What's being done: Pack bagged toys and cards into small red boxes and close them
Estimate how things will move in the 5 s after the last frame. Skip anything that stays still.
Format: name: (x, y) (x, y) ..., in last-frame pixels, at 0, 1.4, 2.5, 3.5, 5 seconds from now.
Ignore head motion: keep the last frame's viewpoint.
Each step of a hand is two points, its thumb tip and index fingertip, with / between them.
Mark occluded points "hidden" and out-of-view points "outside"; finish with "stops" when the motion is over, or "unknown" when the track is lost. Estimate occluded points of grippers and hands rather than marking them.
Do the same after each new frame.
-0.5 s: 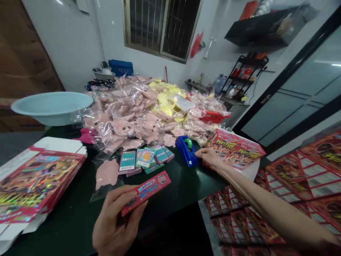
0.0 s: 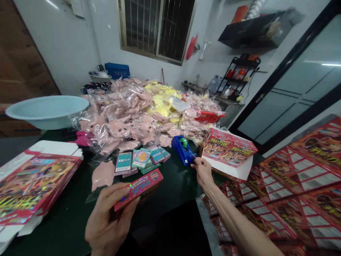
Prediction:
small red printed box: (140, 188) (142, 187) (256, 163) (216, 149) (216, 149)
red printed carton with white flaps: (32, 183) (32, 183) hidden (29, 181) (144, 176)
right hand: (195, 155)/(194, 158) (146, 191)/(159, 174) (264, 166)/(260, 154) unknown

